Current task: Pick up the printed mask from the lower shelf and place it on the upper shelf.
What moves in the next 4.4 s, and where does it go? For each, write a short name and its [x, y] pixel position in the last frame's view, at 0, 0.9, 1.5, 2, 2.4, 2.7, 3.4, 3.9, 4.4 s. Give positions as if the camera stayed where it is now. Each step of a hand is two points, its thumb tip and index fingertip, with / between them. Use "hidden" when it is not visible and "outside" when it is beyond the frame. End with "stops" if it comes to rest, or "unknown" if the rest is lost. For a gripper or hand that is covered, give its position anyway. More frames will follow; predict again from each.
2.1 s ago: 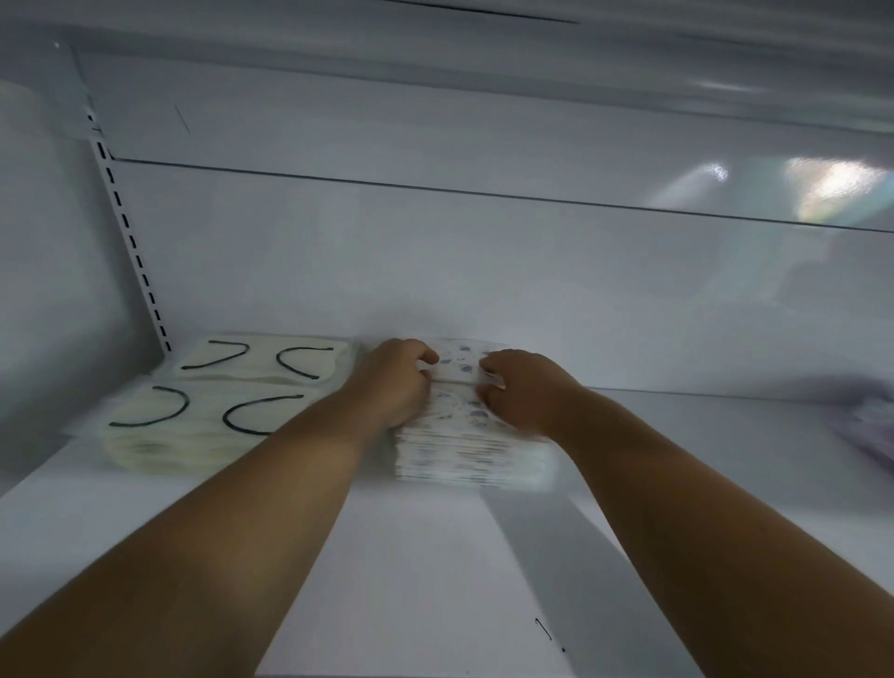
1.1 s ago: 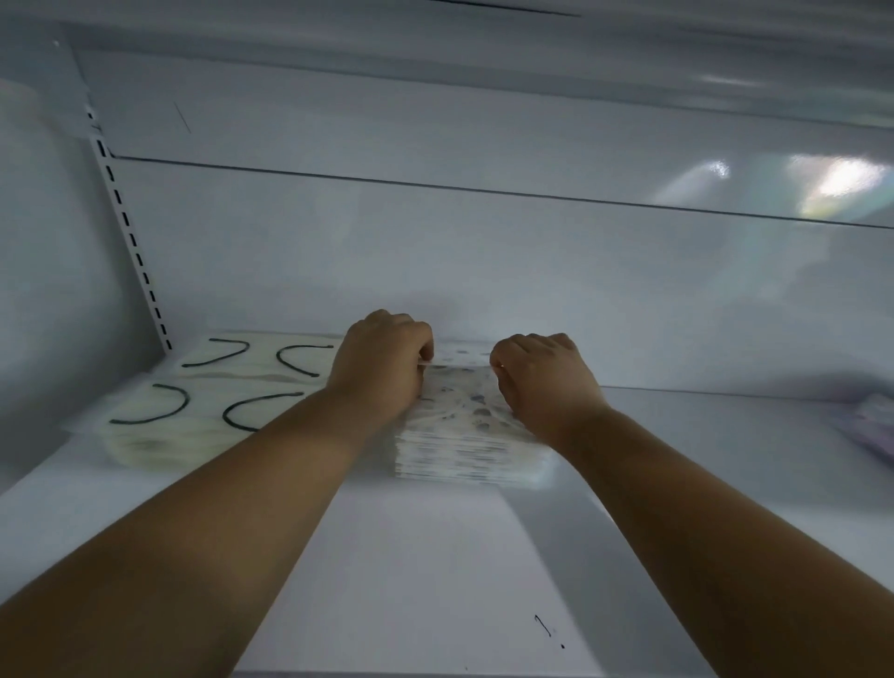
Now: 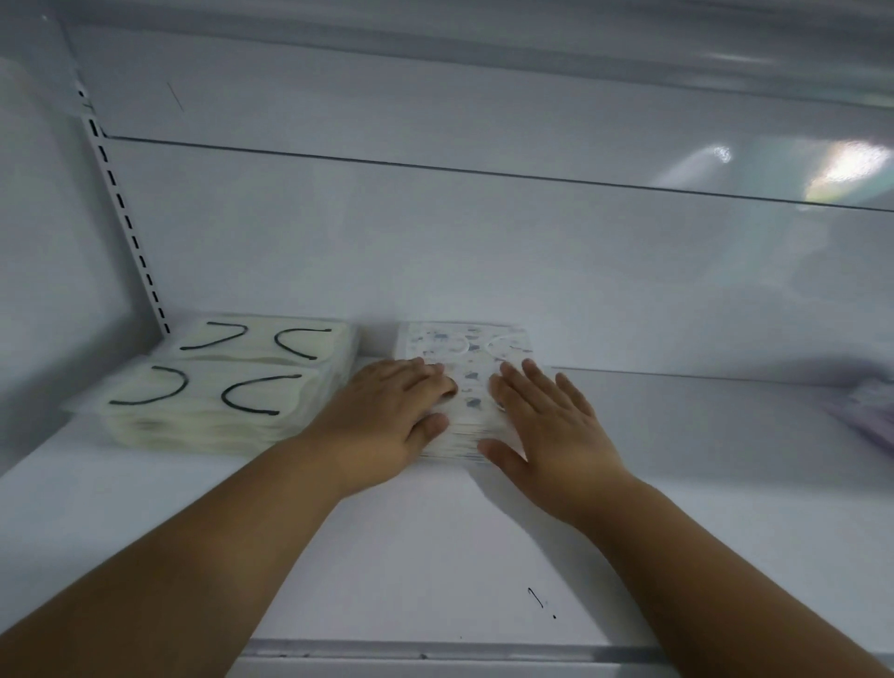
left hand: [445, 415]/[447, 392] [462, 359]/[474, 357] [466, 357]/[464, 330] [470, 365]/[465, 337] [466, 362]/[462, 337] [407, 332]/[420, 339] [401, 336]/[422, 350] [386, 359]/[378, 356] [393, 371]/[394, 361]
right hand: [483, 438]/[490, 376] [474, 393]/[474, 392] [479, 362]/[486, 347] [476, 363]/[480, 345] [473, 359]/[478, 337] [529, 326]/[535, 318] [532, 339]/[535, 348] [538, 375]/[521, 392] [542, 375]/[539, 382]

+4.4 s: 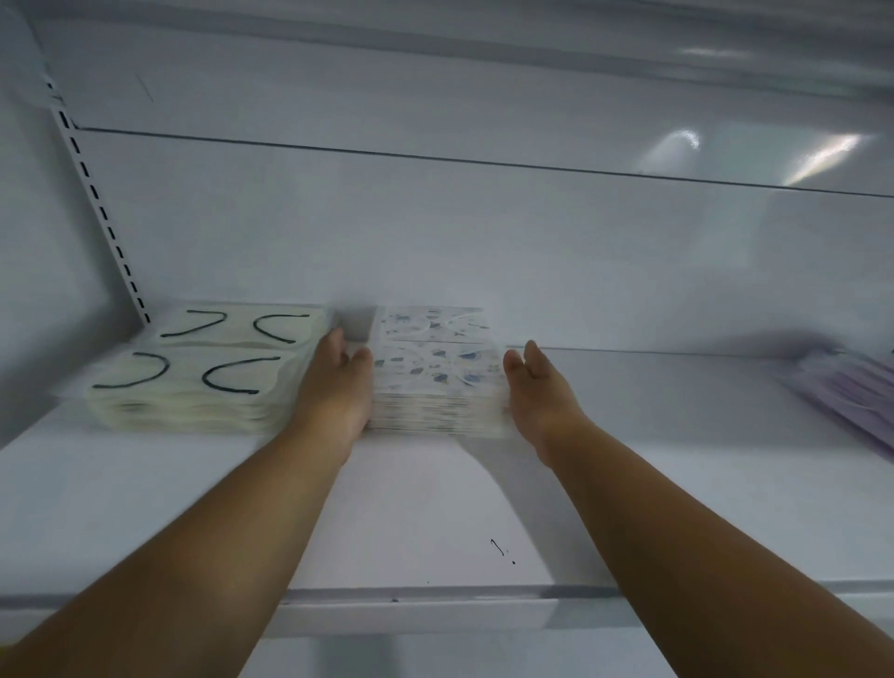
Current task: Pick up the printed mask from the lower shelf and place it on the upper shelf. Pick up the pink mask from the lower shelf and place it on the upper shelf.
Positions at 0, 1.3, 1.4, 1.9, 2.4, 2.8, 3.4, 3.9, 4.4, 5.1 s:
bunch of wrapped pink masks: hidden outside outside outside outside outside outside [803, 390] [706, 339] [680, 389]
left hand: [366, 350]/[368, 342] outside outside outside outside/[865, 404] [890, 418]/[865, 407] outside/[863, 397] [814, 368]/[773, 336] [718, 342]/[699, 321] [615, 385]/[605, 360]
right hand: [508, 351]/[506, 359] outside outside outside outside outside outside [809, 388]/[788, 367] [748, 399]/[754, 405] [739, 380]/[718, 373]

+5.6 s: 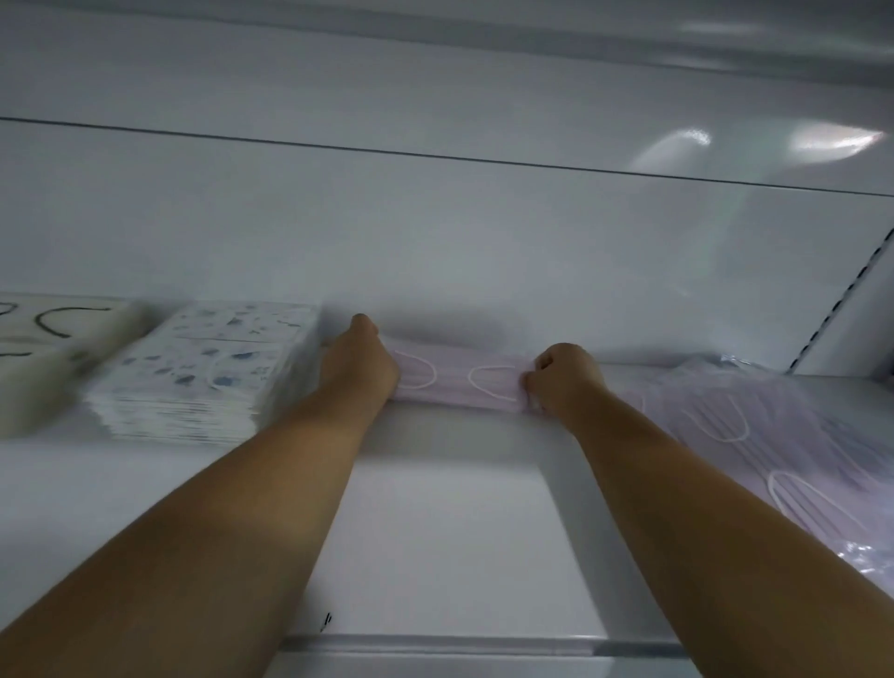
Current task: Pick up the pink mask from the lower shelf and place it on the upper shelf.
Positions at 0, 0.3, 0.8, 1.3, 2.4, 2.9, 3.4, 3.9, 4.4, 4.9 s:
bunch of wrapped pink masks: hidden hidden hidden [621, 458] [677, 453] [693, 445] [708, 433] [680, 417] [553, 427] [501, 387]
left hand: [377, 358]/[369, 327] [387, 367]/[392, 354] [459, 375]/[480, 373] [600, 424]/[609, 438] [653, 446]/[672, 425] [641, 450]/[665, 419] [665, 379]/[662, 390] [643, 393]/[635, 375] [523, 405]/[505, 364] [420, 366]/[420, 350]
right hand: [530, 381]/[537, 384] [525, 371]/[535, 363] [557, 392]/[575, 380] [616, 400]/[610, 421] [748, 454]/[765, 407] [747, 426]/[774, 385] [727, 419]/[713, 382] [704, 396]/[683, 421] [603, 405]/[600, 420] [573, 391]/[570, 382]

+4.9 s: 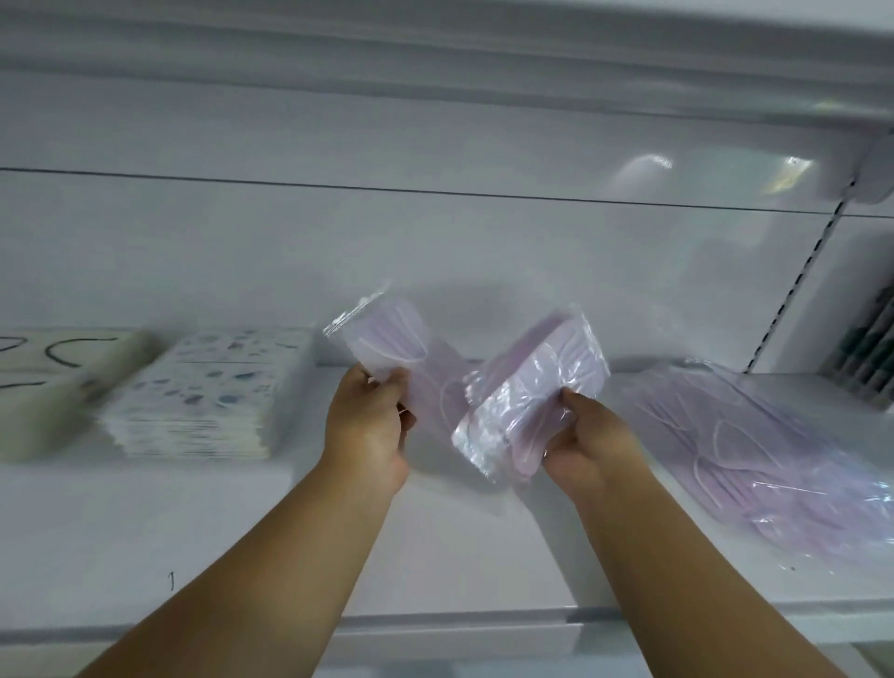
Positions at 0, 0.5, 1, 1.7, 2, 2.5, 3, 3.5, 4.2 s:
bunch of wrapped pink masks: [482, 391] [482, 413] [487, 338] [471, 422] [458, 382] [445, 376] [450, 378] [438, 375] [438, 375]
left hand: [410, 377]/[409, 362] [440, 365]/[462, 383] [448, 387]/[438, 369] [402, 427]/[412, 400] [371, 379]/[362, 353] [370, 366]/[380, 359] [421, 382]/[433, 379] [576, 419]/[591, 416] [724, 419]/[689, 429]
right hand: [549, 394]/[546, 387] [505, 389]/[488, 386] [519, 363]/[531, 352] [541, 412]/[537, 418] [525, 381]/[539, 387] [512, 366]/[509, 358] [475, 375]/[471, 382] [640, 402]/[639, 393] [738, 433]/[734, 435]

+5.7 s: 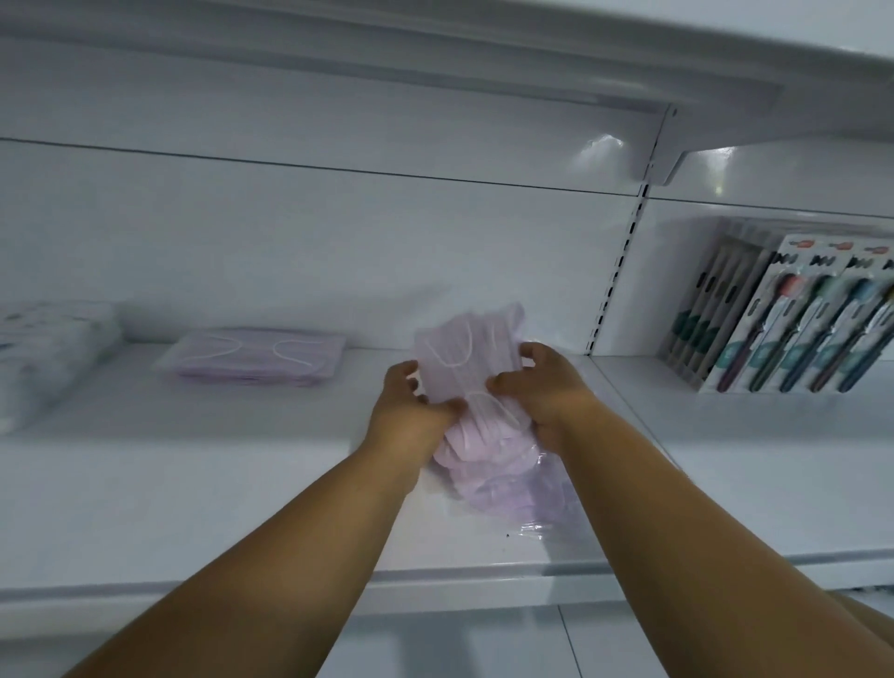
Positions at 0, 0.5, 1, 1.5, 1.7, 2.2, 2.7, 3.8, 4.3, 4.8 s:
bunch of wrapped pink masks: [475, 387] [358, 345] [239, 333] [199, 336] [211, 362] [200, 397] [200, 396] [199, 398] [215, 397] [220, 404]
left hand: [466, 399]/[421, 363] [320, 348]/[312, 338] [183, 356]/[175, 314] [131, 351]/[143, 321] [145, 378]/[129, 347] [153, 398]/[136, 367] [133, 401]/[140, 363] [143, 402]/[135, 359] [156, 387]/[140, 363] [131, 363]/[115, 386]
right hand: [484, 386]/[494, 355] [363, 355]/[376, 334] [268, 344]/[267, 321] [269, 361]/[287, 351] [314, 368]/[317, 356] [282, 350]/[285, 369] [281, 404]/[285, 389] [293, 369]/[277, 375] [307, 352]/[275, 360] [294, 370]/[285, 387]

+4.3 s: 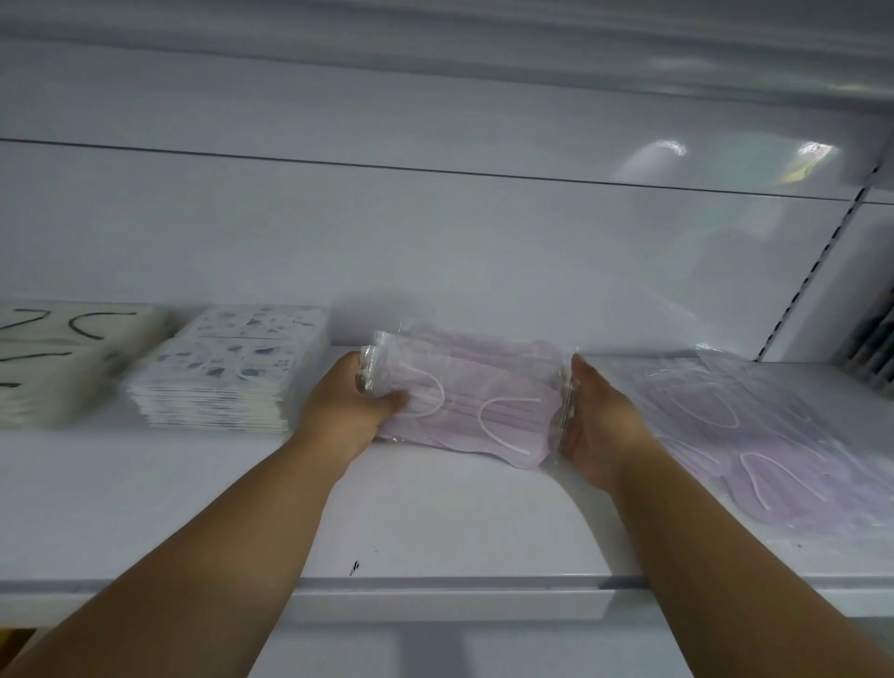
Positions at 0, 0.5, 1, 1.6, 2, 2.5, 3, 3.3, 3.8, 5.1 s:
bunch of wrapped pink masks: [468, 401] [469, 408] [495, 347] [530, 352] [496, 373] [479, 403] [474, 407] [474, 398] [455, 410] [461, 407]
left hand: [408, 391]/[389, 368] [377, 368]/[365, 389] [414, 390]/[412, 386] [478, 395]/[456, 363] [409, 371]/[422, 313] [402, 394]/[400, 368] [404, 399]/[394, 366] [401, 390]/[400, 368] [361, 410]/[356, 368] [641, 434]/[634, 415]
right hand: [558, 360]/[527, 368] [546, 377]/[531, 393] [582, 382]/[605, 399] [544, 387]/[544, 384] [553, 380]/[552, 374] [537, 405]/[557, 397] [542, 414]/[553, 381] [538, 402]/[544, 395] [531, 403]/[543, 419] [677, 423]/[692, 398]

